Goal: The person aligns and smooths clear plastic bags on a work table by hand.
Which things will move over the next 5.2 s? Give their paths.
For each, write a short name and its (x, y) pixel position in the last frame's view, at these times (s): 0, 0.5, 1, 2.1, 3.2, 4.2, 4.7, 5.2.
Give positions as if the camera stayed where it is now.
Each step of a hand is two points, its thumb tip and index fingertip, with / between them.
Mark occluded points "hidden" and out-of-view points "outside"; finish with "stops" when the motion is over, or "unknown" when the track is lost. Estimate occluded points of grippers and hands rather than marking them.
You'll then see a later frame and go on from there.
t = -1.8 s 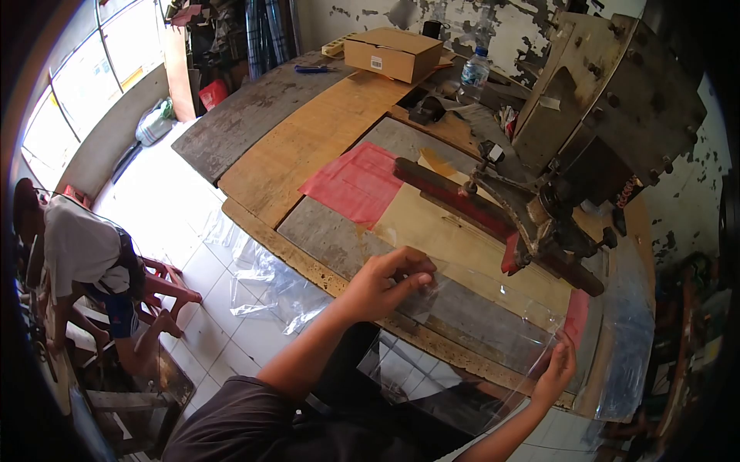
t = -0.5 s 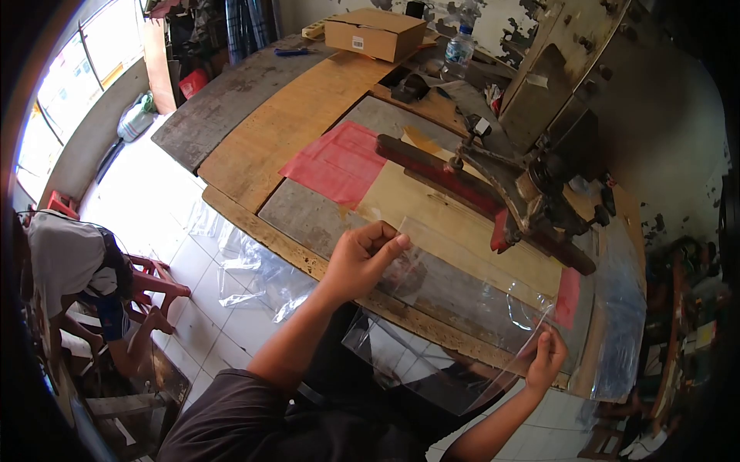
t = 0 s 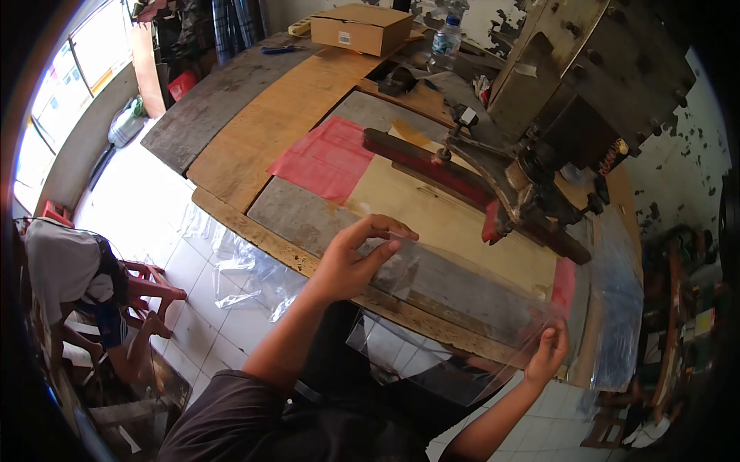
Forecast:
clear plastic bag: (453, 321) (460, 323) (462, 327) (455, 327) (448, 340) (446, 333) stops
left hand: (396, 242)/(400, 232) (417, 271)/(416, 219) (411, 276)/(419, 247) (412, 282)/(418, 272) stops
right hand: (549, 330)/(552, 306) (552, 344)/(566, 325) (542, 348)/(560, 320) (549, 351)/(536, 340) (553, 338)/(536, 335) (548, 334)/(538, 329) stops

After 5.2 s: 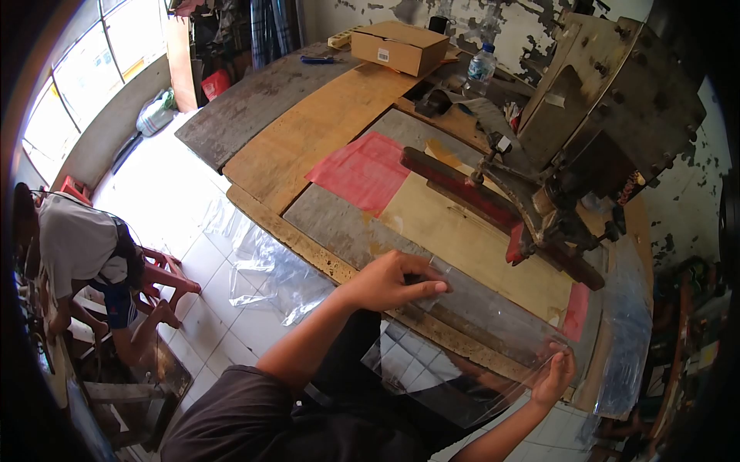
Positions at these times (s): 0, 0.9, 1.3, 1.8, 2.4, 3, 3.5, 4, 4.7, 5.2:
clear plastic bag: (466, 346) (463, 345) (462, 344) (461, 343) (463, 344) (455, 338) (448, 329) (449, 332) (453, 340) (463, 341)
left hand: (439, 290)/(441, 287) (441, 289)/(441, 284) (442, 289)/(441, 283) (441, 289)/(441, 282) (441, 290)/(441, 286) (438, 272)/(441, 273) (434, 259)/(437, 259) (431, 255)/(435, 255) (430, 263)/(439, 249) (425, 255)/(435, 241)
right hand: (560, 353)/(551, 348) (559, 349)/(550, 346) (560, 350)/(551, 345) (559, 357)/(551, 344) (556, 355)/(552, 344) (547, 358)/(547, 351) (541, 365)/(539, 353) (542, 358)/(537, 351) (550, 347)/(544, 348) (561, 345)/(555, 345)

